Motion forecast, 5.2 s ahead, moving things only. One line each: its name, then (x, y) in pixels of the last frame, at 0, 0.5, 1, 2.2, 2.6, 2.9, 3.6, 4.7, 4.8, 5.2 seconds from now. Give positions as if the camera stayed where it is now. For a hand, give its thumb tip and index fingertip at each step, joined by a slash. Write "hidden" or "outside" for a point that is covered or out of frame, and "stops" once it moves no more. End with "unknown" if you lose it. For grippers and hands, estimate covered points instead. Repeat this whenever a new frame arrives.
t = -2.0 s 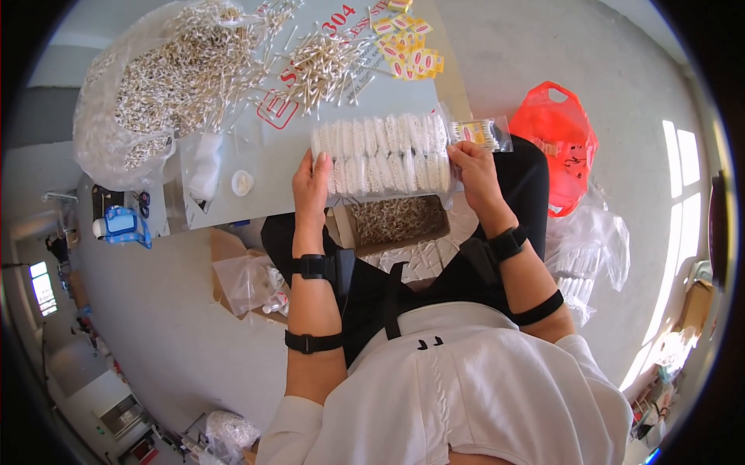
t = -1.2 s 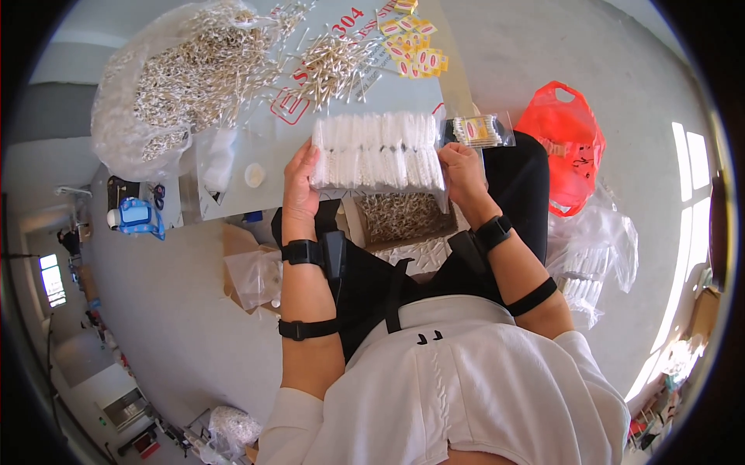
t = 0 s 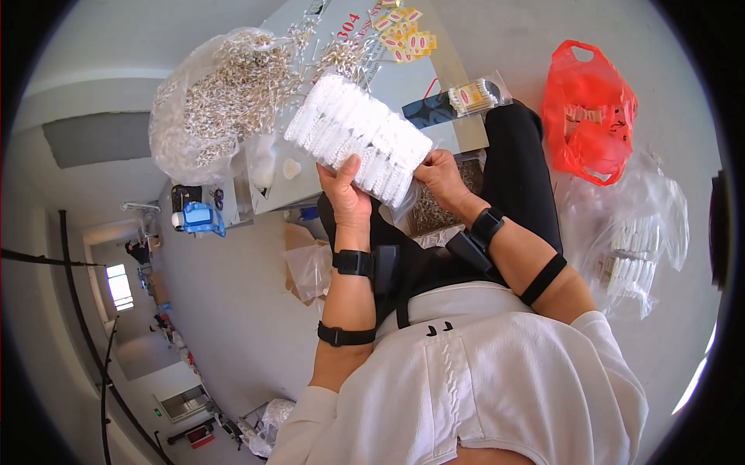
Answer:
large clear bag of cotton swab packs: (359, 139) (364, 140) (387, 145) (388, 143) (390, 142) (395, 155) (395, 152) (397, 142) stops
left hand: (360, 157)/(333, 134) (365, 161)/(340, 135) (377, 155)/(370, 142) (423, 191)/(397, 138) (427, 188)/(410, 148) (361, 166)/(356, 161) (379, 156)/(376, 146) (409, 156)/(380, 137) stops
right hand: (407, 169)/(410, 171) (412, 170)/(413, 171) (436, 165)/(441, 171) (445, 161)/(451, 167) (446, 165)/(451, 169) (447, 169)/(451, 171) (446, 167)/(448, 169) (445, 160)/(448, 161) stops

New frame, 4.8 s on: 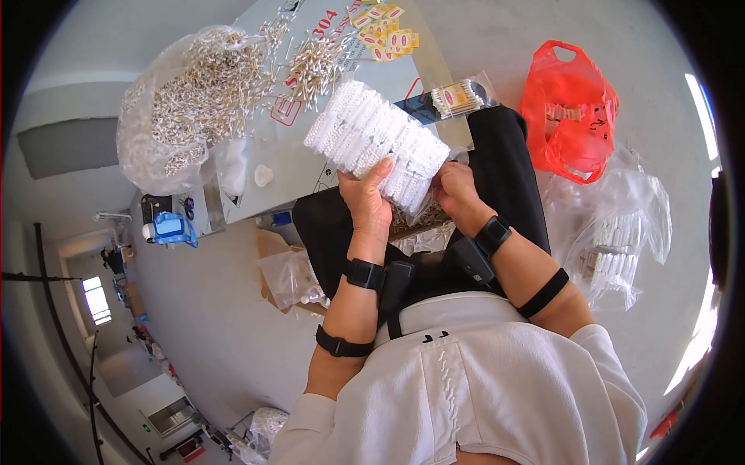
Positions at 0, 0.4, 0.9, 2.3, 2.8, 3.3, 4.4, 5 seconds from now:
left hand: (391, 162)/(358, 141) (392, 161)/(358, 138) (385, 154)/(351, 140) (401, 174)/(359, 144) (400, 173)/(360, 143) (359, 133)/(309, 119) (415, 173)/(377, 125) (409, 205)/(408, 187)

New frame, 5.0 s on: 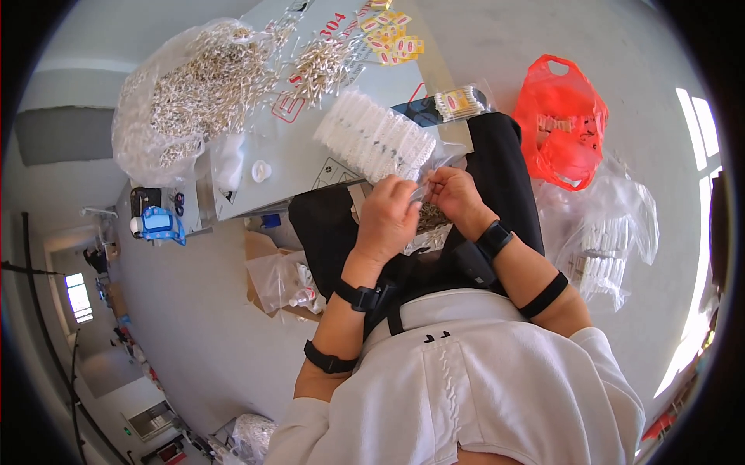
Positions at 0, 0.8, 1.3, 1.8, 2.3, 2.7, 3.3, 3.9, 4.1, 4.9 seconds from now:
large clear bag of cotton swab packs: (375, 139) (302, 123) (332, 143) (335, 147) stops
left hand: (409, 203)/(410, 185) (256, 128)/(248, 138) (254, 163)/(252, 174) (260, 157)/(263, 166) (258, 145)/(261, 153) (261, 140)/(262, 148) (266, 137)/(266, 138) stops
right hand: (431, 174)/(433, 171) (392, 133)/(389, 130) (388, 145)/(381, 120) (386, 164)/(384, 128) (384, 178)/(375, 149) (383, 185)/(372, 157) (384, 187)/(372, 158) (385, 188)/(370, 159) (385, 187)/(370, 158) (386, 176)/(371, 155)

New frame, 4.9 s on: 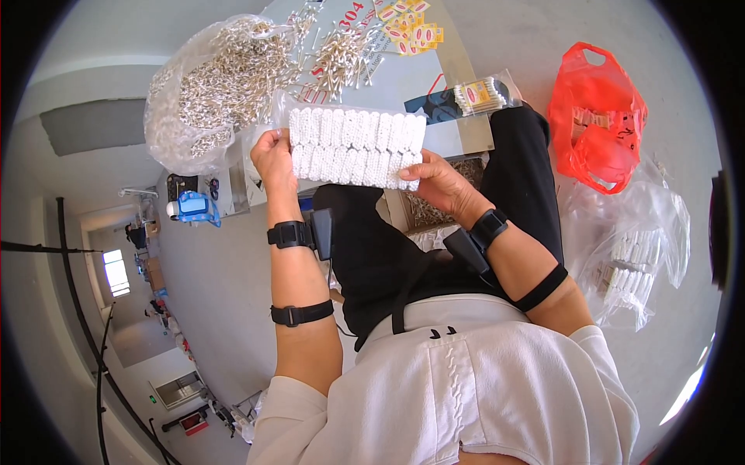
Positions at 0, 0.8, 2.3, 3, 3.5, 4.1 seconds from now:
large clear bag of cotton swab packs: (355, 146) (364, 141) (384, 77) (367, 70) (384, 72) (396, 83)
left hand: (287, 128)/(290, 129) (293, 121)/(297, 125) (339, 112)/(347, 99) (329, 110)/(334, 94) (333, 108)/(331, 91) (318, 105)/(302, 90)
right hand: (401, 173)/(389, 149) (400, 164)/(401, 142) (409, 60)/(405, 53) (390, 45)/(386, 40) unknown

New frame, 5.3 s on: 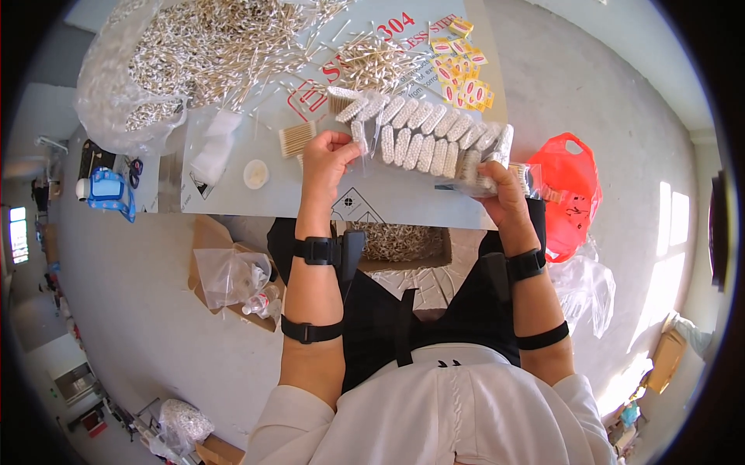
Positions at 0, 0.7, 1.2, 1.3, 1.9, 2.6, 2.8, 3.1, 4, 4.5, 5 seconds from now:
small pack of cotton swabs: (359, 137) (341, 134) (358, 163) (372, 175) (428, 221) (435, 237) (434, 237) (436, 236) (434, 234) (427, 229) (412, 222)
left hand: (362, 145)/(354, 143) (344, 150)/(336, 139) (346, 184)/(346, 163) (354, 197)/(361, 174) (407, 241)/(431, 239) (417, 257)/(441, 261) (420, 258)/(444, 260) (428, 255)/(444, 255) (429, 249)/(442, 258) (425, 242)/(425, 230) (406, 233)/(412, 217)
right hand: (482, 166)/(475, 153) (472, 172)/(466, 169) (461, 197)/(472, 191) (437, 207)/(441, 158) (442, 241)/(402, 182) (445, 246)/(417, 205) (444, 248)/(417, 202) (449, 245)/(421, 202) (437, 239)/(425, 200) (426, 242)/(430, 191) (421, 240)/(416, 184)

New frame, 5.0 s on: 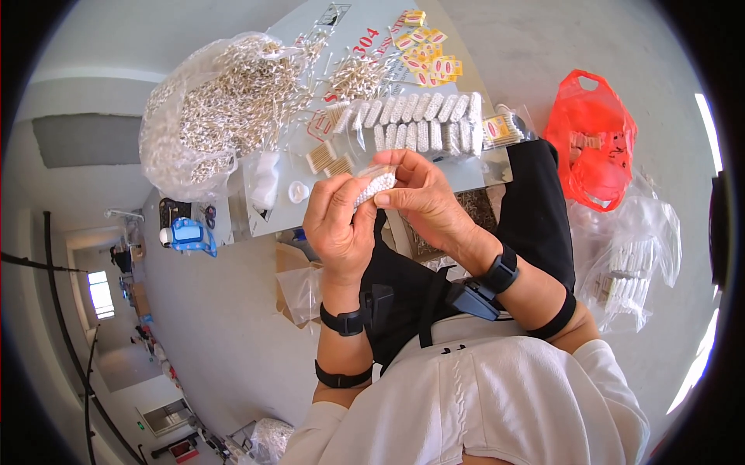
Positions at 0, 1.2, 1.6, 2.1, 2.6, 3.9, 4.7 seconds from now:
small pack of cotton swabs: (374, 185) (339, 163) (342, 165) hidden hidden hidden hidden
left hand: (374, 195)/(363, 179) (341, 170)/(334, 167) (344, 176)/(342, 169) (367, 153)/(367, 143) (390, 150)/(384, 145) (376, 144)/(372, 140) (398, 144)/(400, 136)
right hand: (379, 195)/(378, 158) (402, 207)/(398, 204) (464, 176)/(465, 179) (465, 146)/(484, 150) (461, 145)/(478, 145) (465, 145)/(481, 144) (460, 148)/(475, 145)

